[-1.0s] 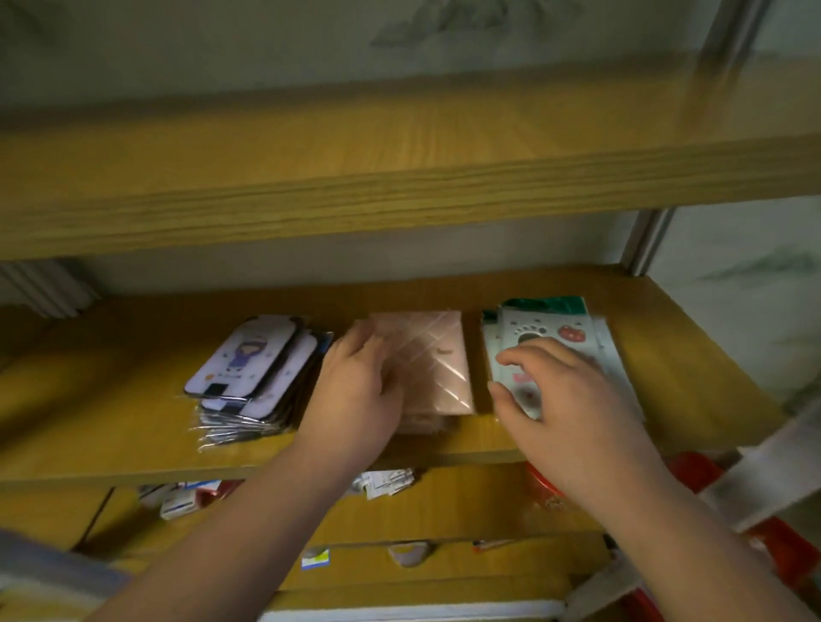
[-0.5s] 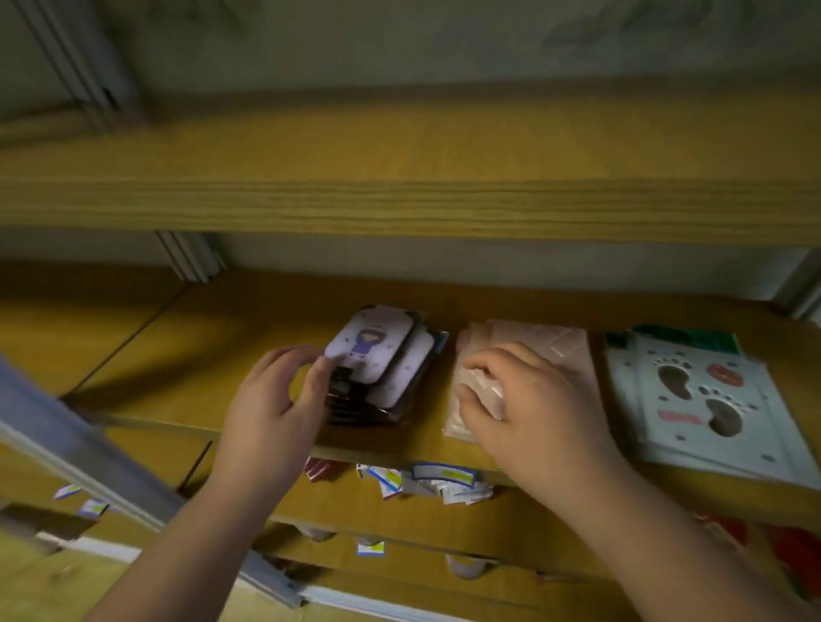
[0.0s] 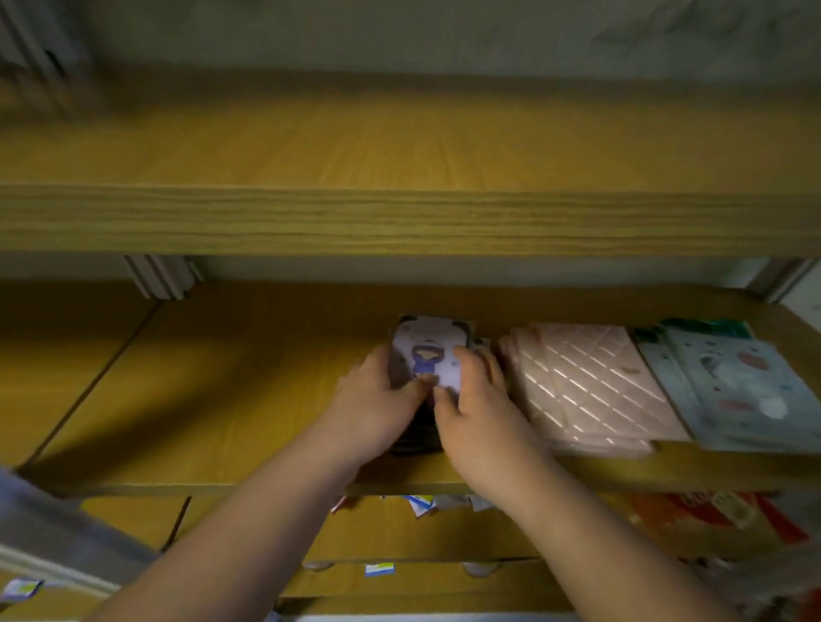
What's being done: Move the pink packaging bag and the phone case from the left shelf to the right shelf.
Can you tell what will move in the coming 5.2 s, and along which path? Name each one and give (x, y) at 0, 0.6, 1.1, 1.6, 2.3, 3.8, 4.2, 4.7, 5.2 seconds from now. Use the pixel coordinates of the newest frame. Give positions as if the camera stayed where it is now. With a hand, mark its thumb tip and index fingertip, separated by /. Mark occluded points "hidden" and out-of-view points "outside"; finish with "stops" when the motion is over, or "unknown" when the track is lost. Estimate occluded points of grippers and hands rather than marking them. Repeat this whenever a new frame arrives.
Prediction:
stack of purple cartoon phone cases: (430, 372) (394, 354) (387, 354) (391, 352) (382, 372) stops
stack of pink quilted packaging bags: (590, 385) (590, 385) (590, 385) (590, 385) (571, 388) (558, 355) (545, 365) (537, 372) (545, 372)
left hand: (430, 374)/(420, 360) (395, 340)/(366, 323) (381, 401)/(358, 324) (378, 382)/(354, 339) (413, 320)/(381, 313) (568, 393)/(529, 319) (546, 385)/(514, 336) (538, 372)/(509, 332) (791, 398)/(759, 371)
right hand: (435, 386)/(449, 344) (402, 402)/(450, 329) (376, 378)/(405, 319) (378, 366)/(397, 344) (498, 314)/(520, 315) (592, 375)/(617, 313) (569, 359)/(571, 350) (600, 359)/(608, 321) (793, 391)/(782, 390)

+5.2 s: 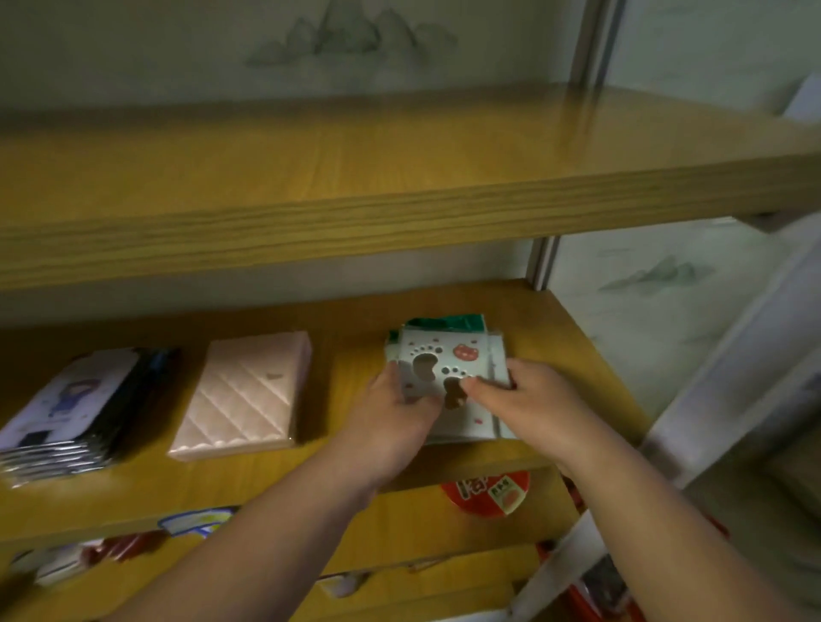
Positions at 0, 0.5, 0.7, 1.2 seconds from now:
stack of green-topped footprint packets: (446, 378) (446, 373) (460, 350) (457, 341)
left hand: (446, 389)/(439, 365) (449, 370)/(433, 357) (454, 354)/(434, 330) (468, 380)/(436, 330)
right hand: (462, 380)/(467, 379) (472, 380)/(473, 374) (483, 353)/(485, 334) (483, 363)/(489, 326)

